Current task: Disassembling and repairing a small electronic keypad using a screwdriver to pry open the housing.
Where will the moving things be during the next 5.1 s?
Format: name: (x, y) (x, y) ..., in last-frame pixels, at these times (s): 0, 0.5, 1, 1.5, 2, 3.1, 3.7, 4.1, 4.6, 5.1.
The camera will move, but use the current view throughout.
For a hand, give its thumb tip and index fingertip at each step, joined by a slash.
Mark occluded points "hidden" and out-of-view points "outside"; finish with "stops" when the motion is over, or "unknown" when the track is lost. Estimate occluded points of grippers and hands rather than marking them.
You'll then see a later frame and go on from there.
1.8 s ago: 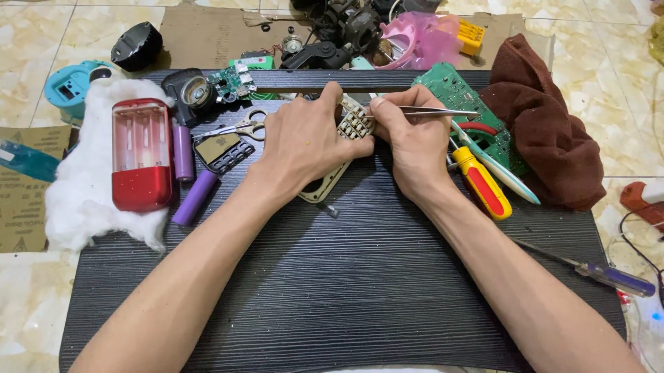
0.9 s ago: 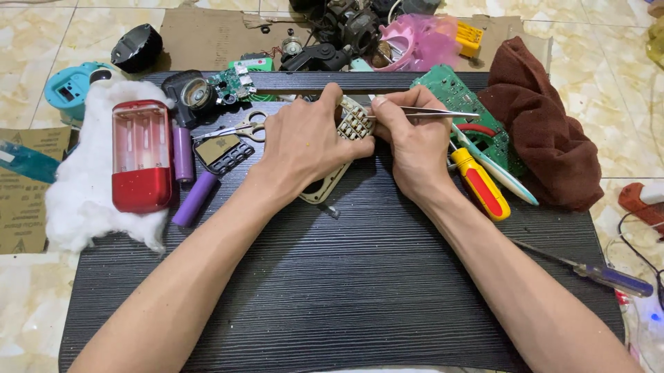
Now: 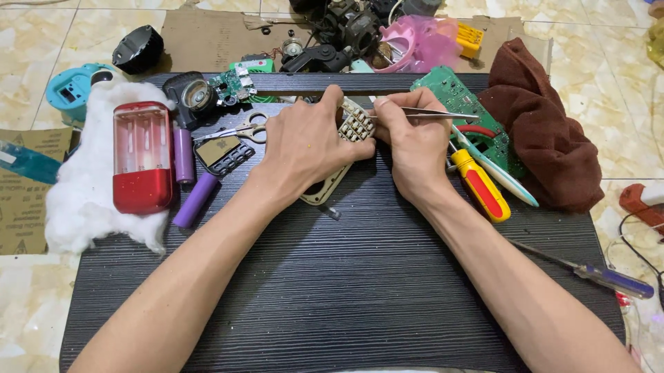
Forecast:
beige keypad phone housing: (351, 130) (350, 129) (350, 128) (350, 129) (350, 130) (343, 125) (337, 128) stops
metal tweezers: (423, 115) (423, 114) (422, 112) (424, 114) (423, 115) (423, 114) (417, 118) (411, 123) stops
left hand: (381, 141)/(335, 111) (382, 138)/(335, 109) (381, 140)/(334, 110) (381, 137)/(335, 109) (380, 136)/(336, 109) (362, 144)/(332, 98) (347, 153)/(342, 90) (359, 152)/(344, 90) (358, 151)/(347, 96) (358, 153)/(346, 97)
right hand: (379, 99)/(386, 102) (378, 99)/(385, 102) (375, 98)/(384, 101) (377, 97)/(386, 101) (375, 98)/(383, 101) (372, 108)/(386, 106) (373, 123)/(385, 118) (367, 129)/(382, 130) stops

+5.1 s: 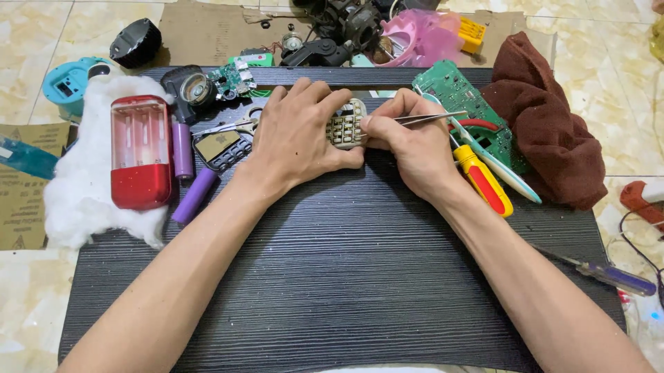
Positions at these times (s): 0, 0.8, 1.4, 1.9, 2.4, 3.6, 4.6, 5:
left hand: (359, 152)/(347, 95) (359, 152)/(347, 95) (358, 152)/(347, 97) (359, 152)/(348, 97) (359, 156)/(346, 96) (359, 155)/(346, 97) (373, 150)/(348, 100) (370, 151)/(347, 103)

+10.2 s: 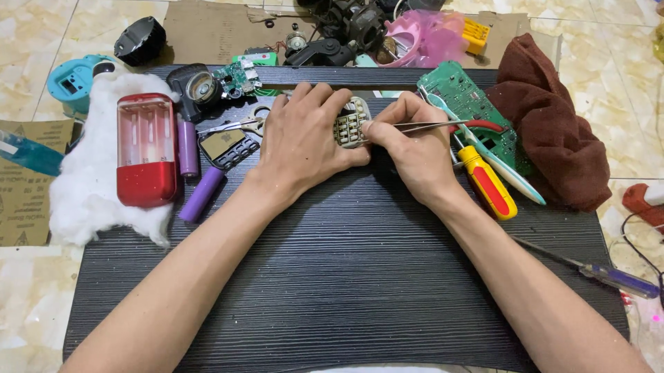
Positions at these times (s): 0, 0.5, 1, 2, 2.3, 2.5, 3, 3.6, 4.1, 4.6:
left hand: (374, 150)/(348, 99) (371, 139)/(338, 110) stops

